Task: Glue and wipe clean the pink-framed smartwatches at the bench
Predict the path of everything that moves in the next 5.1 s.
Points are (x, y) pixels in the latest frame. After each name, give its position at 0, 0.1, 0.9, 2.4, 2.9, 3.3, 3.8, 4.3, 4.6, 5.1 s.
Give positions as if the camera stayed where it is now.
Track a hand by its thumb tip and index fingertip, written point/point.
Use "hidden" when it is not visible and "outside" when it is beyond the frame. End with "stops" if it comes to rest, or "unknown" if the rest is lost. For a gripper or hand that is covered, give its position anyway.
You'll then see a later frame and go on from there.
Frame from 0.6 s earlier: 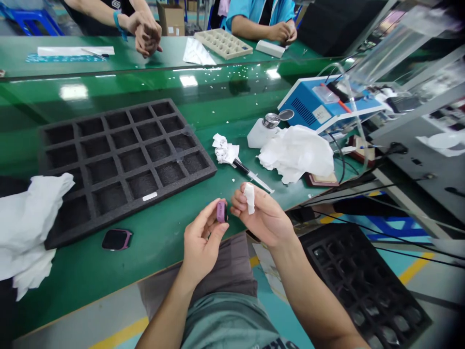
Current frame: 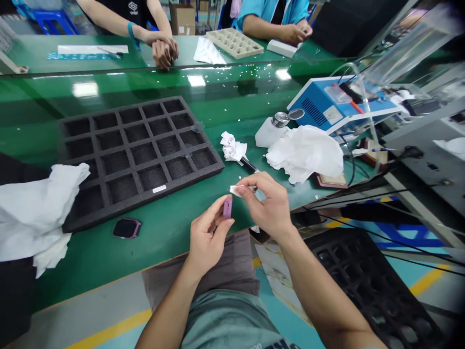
small folded white wipe: (236, 190) (243, 189) (231, 201) hidden (223, 199) (232, 214) (223, 213) (225, 196) (229, 194) (234, 198)
left hand: (233, 218)/(230, 195) (233, 218)/(231, 195) (227, 215)/(229, 193) (237, 215)/(220, 194) (238, 223)/(229, 199) (237, 222)/(229, 199) (237, 222)/(229, 201) (238, 219)/(225, 198) (240, 219)/(225, 199) (239, 215)/(219, 199)
right hand: (239, 188)/(238, 194) (245, 185)/(244, 189) (231, 198)/(226, 207) (283, 113)/(280, 117) (227, 192)/(226, 200) (234, 211)/(234, 215) (230, 206)/(229, 213) (231, 196)/(231, 203) (235, 195)/(235, 201) (236, 194)/(237, 199)

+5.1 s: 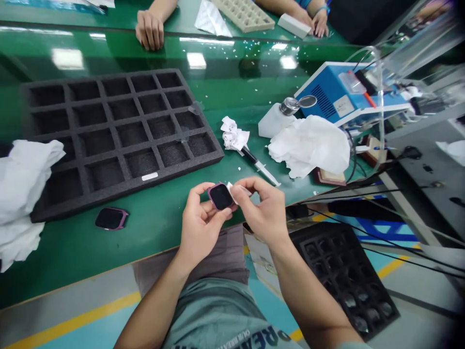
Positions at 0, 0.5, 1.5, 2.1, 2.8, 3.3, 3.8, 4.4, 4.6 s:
pink-framed smartwatch: (221, 197) (222, 198) (229, 208) (232, 209) (228, 208) (231, 202) (232, 205) (231, 201) (229, 204)
small folded white wipe: (232, 190) (223, 182) (223, 196) (227, 198) (219, 199) (227, 217) (240, 203) (230, 212) (221, 191)
left hand: (236, 209)/(215, 190) (235, 211)/(218, 190) (235, 220)/(228, 196) (237, 221)/(231, 197) (236, 218)/(227, 194) (236, 219)/(231, 195) (239, 220)/(231, 196) (236, 217)/(230, 194) (234, 217)/(229, 193)
right hand: (235, 186)/(234, 191) (228, 184)/(228, 189) (229, 194)/(230, 202) (227, 193)/(229, 200) (225, 194)/(226, 202) (229, 211)/(232, 219) (240, 198)/(243, 206) (234, 207)/(235, 212) (227, 186)/(227, 194)

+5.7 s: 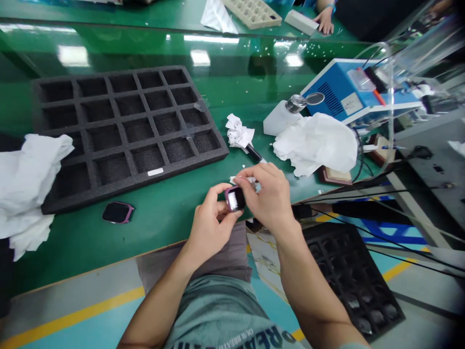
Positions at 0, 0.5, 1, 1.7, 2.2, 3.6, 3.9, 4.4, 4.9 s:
pink-framed smartwatch: (235, 199) (233, 199) (231, 197) (231, 198) (234, 198) (230, 195) (231, 195) (227, 190) (231, 196)
small folded white wipe: (235, 180) (230, 188) (258, 197) (226, 195) (251, 198) (232, 207) (237, 205) (224, 207) (246, 201)
right hand: (238, 179)/(238, 186) (231, 185)/(231, 190) (259, 191)/(262, 198) (233, 190)/(234, 197) (251, 193)/(254, 200) (235, 200)/(236, 207) (234, 200)/(236, 205) (230, 203)/(230, 208) (246, 199)/(248, 206)

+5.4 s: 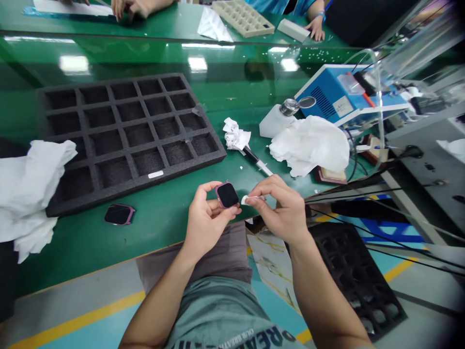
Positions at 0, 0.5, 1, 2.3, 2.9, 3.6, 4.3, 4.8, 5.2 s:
small folded white wipe: (246, 200) (242, 180) (242, 174) (274, 165) (229, 171) (236, 171) (237, 173) (253, 181) (234, 172)
left hand: (243, 207)/(222, 188) (244, 208)/(222, 189) (244, 209)/(221, 189) (231, 203)/(221, 180) (232, 209)/(223, 183) (228, 207)/(226, 184) (230, 211)/(228, 184) (231, 207)/(229, 183) (235, 211)/(228, 182)
right hand: (247, 197)/(251, 203) (243, 176)/(245, 183) (242, 171)/(245, 176) (276, 151)/(264, 160) (227, 173)/(227, 177) (232, 168)/(232, 171) (234, 169)/(235, 173) (247, 180)/(249, 181) (235, 169)/(236, 174)

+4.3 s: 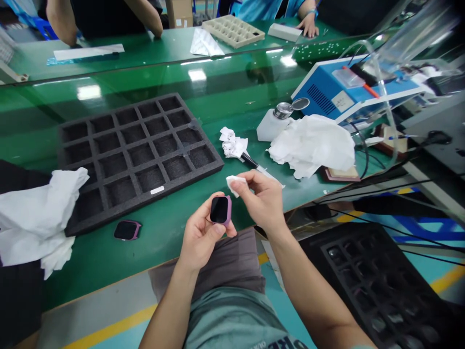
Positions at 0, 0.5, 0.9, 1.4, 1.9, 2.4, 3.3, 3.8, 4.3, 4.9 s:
pink-framed smartwatch: (221, 210) (221, 207) (224, 209) (222, 205) (223, 209) (226, 210) (228, 212) (226, 210) (231, 212) (221, 200)
small folded white wipe: (234, 183) (248, 191) (230, 183) (249, 181) (230, 213) (230, 213) (240, 206) (252, 201) (229, 191) (257, 186)
left hand: (226, 223)/(225, 195) (227, 220)/(226, 193) (232, 222)/(226, 193) (228, 217)/(223, 195) (238, 221)/(222, 203) (246, 225)/(223, 204) (243, 224)/(224, 205) (239, 223)/(224, 203) (242, 222)/(232, 199) (228, 208)/(215, 187)
right hand: (230, 180)/(232, 183) (242, 190)/(245, 191) (230, 180)/(232, 184) (243, 181)/(247, 182) (232, 213)/(233, 218) (233, 212)/(234, 218) (239, 207)/(242, 211) (249, 201)/(252, 204) (232, 190)/(233, 196) (258, 176)/(255, 183)

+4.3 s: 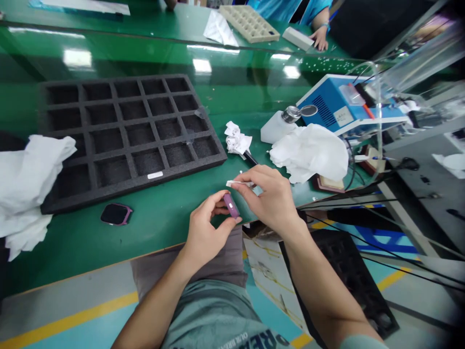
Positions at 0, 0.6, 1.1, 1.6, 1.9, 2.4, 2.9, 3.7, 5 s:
pink-framed smartwatch: (231, 206) (224, 192) (211, 189) (206, 194) (202, 191) (199, 195) (202, 194) (202, 195) (213, 192)
small folded white wipe: (232, 184) (263, 183) (292, 161) (278, 146) (243, 176) (222, 201) (242, 194) (230, 206) (315, 100)
left hand: (241, 217)/(233, 193) (232, 201)/(218, 179) (220, 193)/(206, 174) (212, 198)/(204, 180) (210, 194)/(201, 178) (218, 198)/(200, 179) (221, 199)/(204, 180) (227, 205)/(206, 179) (223, 200)/(208, 175)
right hand: (237, 183)/(236, 190) (267, 172)/(260, 179) (289, 144)/(284, 156) (286, 124)/(286, 133) (249, 163)/(254, 167) (222, 214)/(232, 192) (257, 178)/(257, 179) (229, 199)/(226, 201) (310, 103)/(305, 110)

